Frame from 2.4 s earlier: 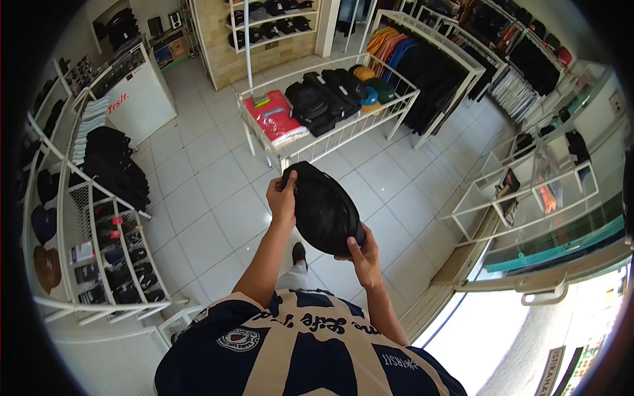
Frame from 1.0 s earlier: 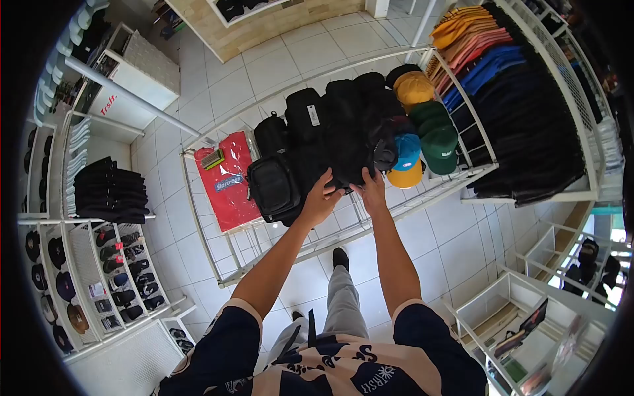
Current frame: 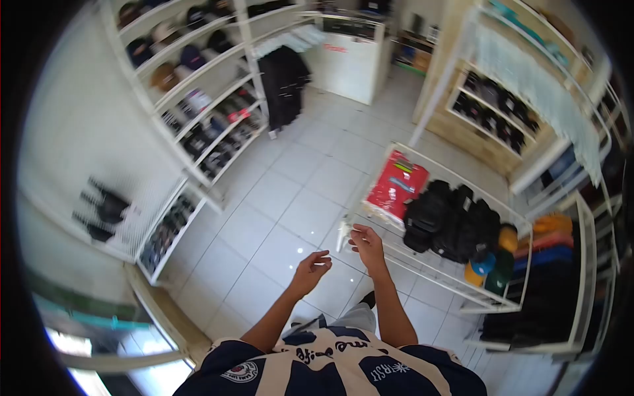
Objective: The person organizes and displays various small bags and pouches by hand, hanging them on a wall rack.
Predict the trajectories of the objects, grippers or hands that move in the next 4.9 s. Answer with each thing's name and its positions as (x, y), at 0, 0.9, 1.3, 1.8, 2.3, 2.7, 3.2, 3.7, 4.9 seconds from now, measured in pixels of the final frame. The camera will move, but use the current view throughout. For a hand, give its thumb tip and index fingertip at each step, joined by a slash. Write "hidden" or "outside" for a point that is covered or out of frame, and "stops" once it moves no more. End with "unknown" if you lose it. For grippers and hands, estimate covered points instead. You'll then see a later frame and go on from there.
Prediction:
black waist bag: (114, 206) (114, 206) (114, 206) (114, 206) (113, 199) (115, 203) (115, 205) (112, 193) (193, 240)
left hand: (329, 265)/(327, 252) (129, 279)/(130, 278) (104, 244)/(104, 243) (100, 214)/(101, 212) (90, 196)/(91, 194) (84, 185)/(85, 184) (87, 180)/(87, 178) (92, 185)/(89, 179) (138, 214)/(153, 207)
right hand: (353, 234)/(353, 227) (130, 251)/(132, 250) (107, 222)/(108, 223) (99, 204)/(100, 204) (92, 186)/(94, 179) (94, 186)/(95, 185) (91, 181)/(92, 181) (90, 170)/(91, 170) (176, 223)/(184, 216)

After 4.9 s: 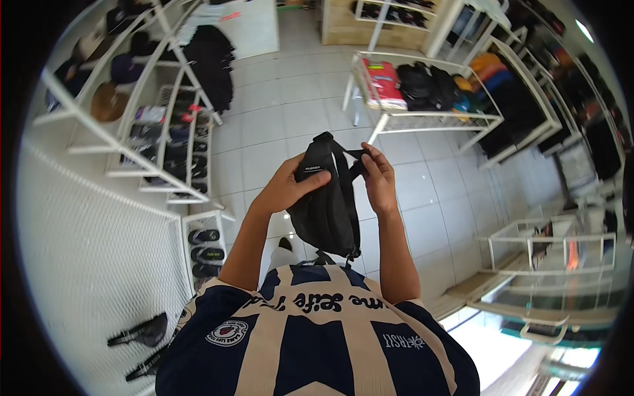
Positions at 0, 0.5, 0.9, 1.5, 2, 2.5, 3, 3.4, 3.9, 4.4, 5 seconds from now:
black waist bag: (325, 203) (397, 148) (434, 101) (429, 82) (431, 87) stops
left hand: (331, 179)/(328, 163) (418, 98)/(411, 108) (424, 60)/(430, 74) (420, 67)/(435, 85) (439, 71)/(436, 77) (434, 92)/(426, 93) (429, 84)/(423, 85) (414, 104)/(403, 103) (386, 234)/(369, 239) (315, 277)/(308, 281) (240, 286)/(239, 289)
right hand: (364, 157)/(360, 146) (420, 153)/(416, 151) (444, 93)/(449, 97) (443, 73)/(442, 79) (443, 83)/(442, 87) (440, 86)/(446, 86) (441, 80)/(449, 74) (416, 94)/(414, 81) (381, 185)/(366, 181) (293, 237)/(280, 239) (210, 273)/(203, 277)

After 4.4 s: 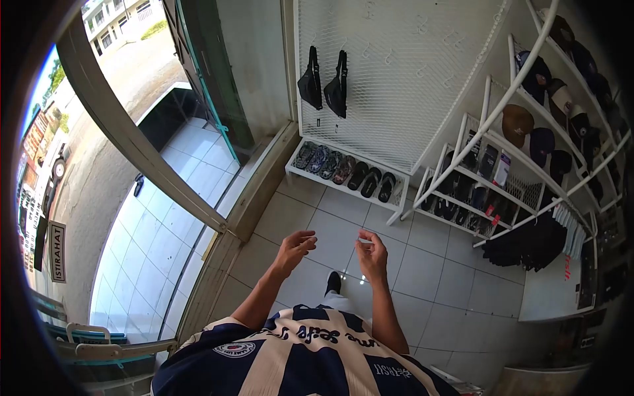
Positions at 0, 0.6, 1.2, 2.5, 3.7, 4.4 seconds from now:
black waist bag with white lettering: (336, 95) (336, 95) (336, 95) (336, 96) (386, 149) (405, 318)
left hand: (314, 238)/(314, 233) (343, 180)/(339, 179) (320, 91)/(321, 93) (338, 50)/(340, 51) (383, 114)/(389, 114) (435, 320)/(440, 319)
right hand: (356, 242)/(360, 232) (363, 164)/(362, 158) (336, 75)/(339, 73) (341, 58)/(342, 62) (403, 143)/(405, 141) (377, 313)/(393, 333)

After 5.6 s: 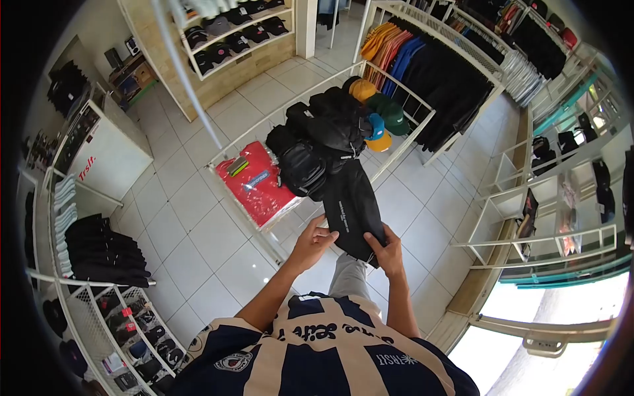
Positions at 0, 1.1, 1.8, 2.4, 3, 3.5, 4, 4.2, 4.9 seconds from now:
black waist bag with white lettering: (352, 210) (333, 132) (333, 127) stops
left hand: (334, 234)/(326, 217) (344, 144)/(330, 127) (350, 174)/(326, 163) (290, 393)/outside outside outside outside unknown
right hand: (366, 234)/(370, 223) (348, 131)/(350, 123) (350, 162)/(348, 148) (280, 377)/(265, 374) outside outside unknown

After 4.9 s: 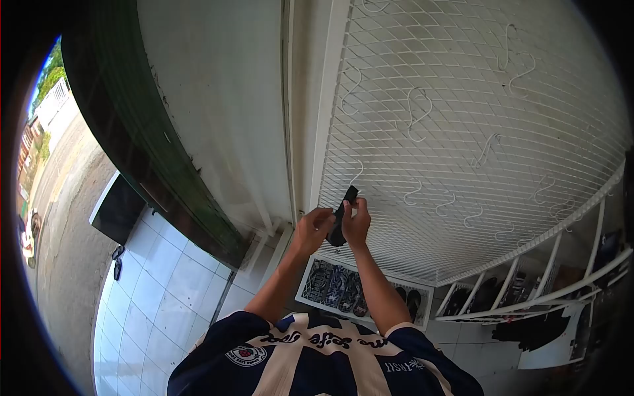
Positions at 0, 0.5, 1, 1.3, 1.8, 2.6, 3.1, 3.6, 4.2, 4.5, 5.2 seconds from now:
black waist bag with small logo: (338, 228) (338, 251) (362, 238) (395, 285) outside outside hidden hidden hidden hidden hidden
left hand: (333, 218)/(330, 211) (351, 185)/(353, 183) (367, 239)/(362, 216) (391, 298)/(406, 277) outside unknown
right hand: (346, 200)/(354, 199) (355, 207)/(359, 207) (393, 224)/(397, 225) (433, 255)/(436, 254) outside unknown

